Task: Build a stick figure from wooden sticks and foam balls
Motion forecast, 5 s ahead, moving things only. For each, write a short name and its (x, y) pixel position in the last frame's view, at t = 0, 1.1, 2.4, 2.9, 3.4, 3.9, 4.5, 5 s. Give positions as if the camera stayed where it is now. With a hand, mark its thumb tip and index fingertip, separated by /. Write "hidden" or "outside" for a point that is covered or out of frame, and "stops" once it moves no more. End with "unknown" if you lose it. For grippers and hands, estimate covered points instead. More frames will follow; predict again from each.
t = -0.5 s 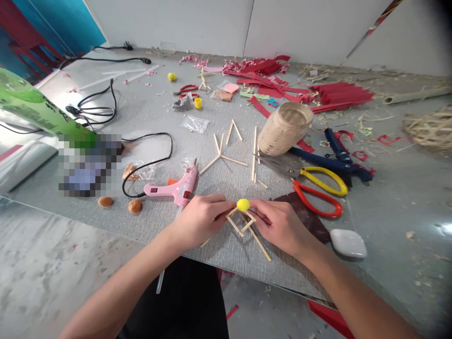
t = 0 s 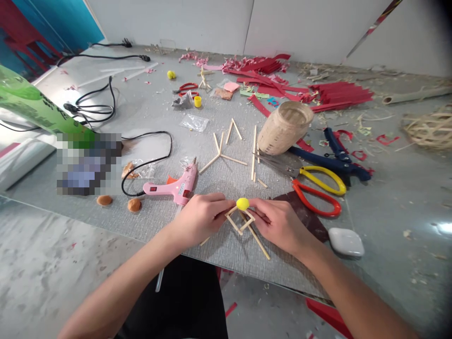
left hand: (231, 207)/(235, 212) (231, 208)/(236, 213) (231, 209)/(235, 211) (231, 209)/(236, 212) (231, 208)/(236, 212) (229, 209)/(236, 212) (223, 212)/(228, 217) (181, 220)/(192, 215)

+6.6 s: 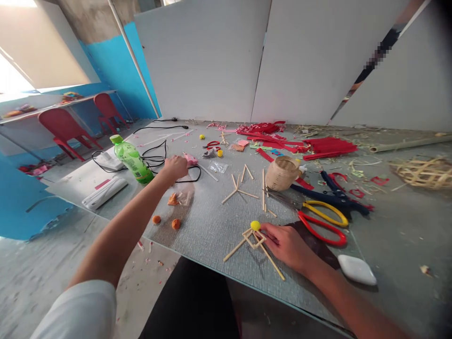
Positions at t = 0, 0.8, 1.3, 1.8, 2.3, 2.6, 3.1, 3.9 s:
left hand: (189, 170)/(189, 167) (178, 228)/(178, 219) (182, 226)/(180, 214) (232, 228)/(235, 222) (236, 231)/(241, 224) (232, 230)/(244, 214) (235, 246)/(258, 222) (232, 239)/(244, 216)

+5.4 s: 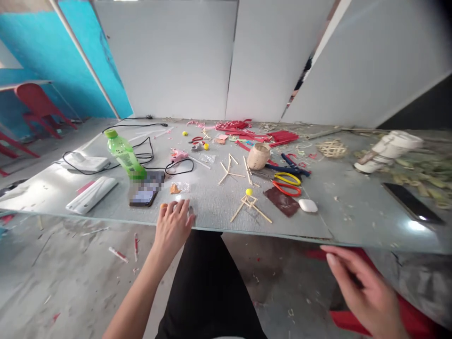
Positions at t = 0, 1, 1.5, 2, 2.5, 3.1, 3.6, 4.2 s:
orange foam clay ball: hidden (260, 313) (291, 278) (317, 249) (293, 229) (284, 227) (295, 233) (311, 242)
left hand: (191, 212)/(190, 200) (259, 312)/(269, 335) (269, 291)/(277, 285) (261, 225)/(266, 221) stops

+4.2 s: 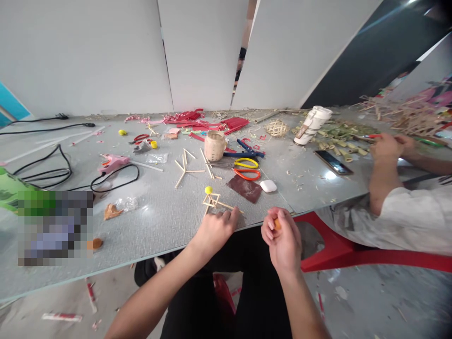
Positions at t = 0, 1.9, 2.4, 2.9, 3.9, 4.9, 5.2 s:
wooden stick figure with yellow head: (212, 201) (212, 201) (212, 201) (212, 201) (213, 202) (218, 214) (216, 211)
orange foam clay ball: (277, 225) hidden hidden hidden hidden hidden (251, 250)
left hand: (227, 219)/(234, 211) (249, 268)/(244, 225) (228, 268)/(250, 242) unknown
right hand: (278, 209)/(269, 215) (216, 313)/(201, 278) (206, 329)/(190, 293) (220, 320)/(207, 286) (242, 215)/(242, 216) (261, 248)/(254, 238) (254, 242)/(242, 239)

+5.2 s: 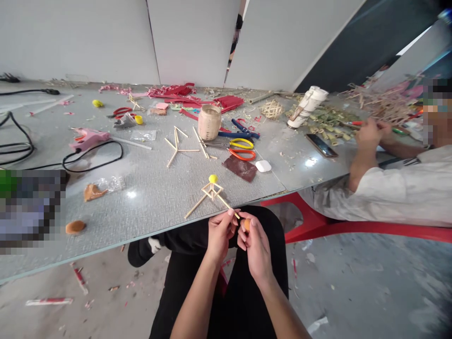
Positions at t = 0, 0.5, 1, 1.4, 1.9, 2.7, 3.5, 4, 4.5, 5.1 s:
orange foam clay ball: (247, 225) (241, 221) (240, 220) (239, 220) (239, 218) hidden (237, 218) stops
left hand: (232, 209)/(238, 220) (232, 208)/(236, 222) (232, 209)/(239, 214) (232, 209)/(239, 213) (232, 209)/(239, 218) (238, 217)/(242, 208) (234, 215)/(240, 209) (235, 216)/(243, 214) (231, 217)/(240, 211) (228, 214)/(240, 211)
right hand: (251, 218)/(238, 216) (239, 227)/(243, 218) (240, 226)/(241, 219) (238, 224)/(239, 217) (239, 224)/(241, 212) (240, 226)/(237, 204) (241, 224)/(243, 207) (238, 222)/(233, 209) (244, 223)/(240, 205) (244, 221)/(243, 204)

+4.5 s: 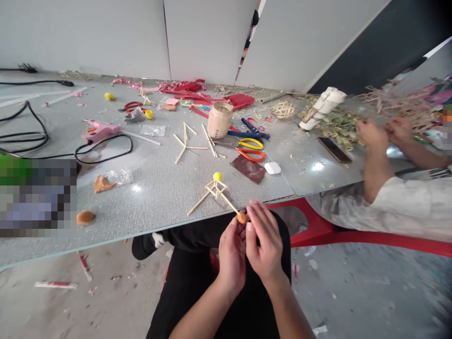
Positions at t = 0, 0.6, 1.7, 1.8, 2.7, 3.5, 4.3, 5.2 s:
right hand: (251, 226)/(250, 207) (252, 224)/(252, 206) (243, 216)/(240, 211) (244, 216)/(241, 209) (242, 222)/(241, 214) (245, 228)/(245, 221) (244, 227)/(242, 217) (248, 224)/(245, 217)

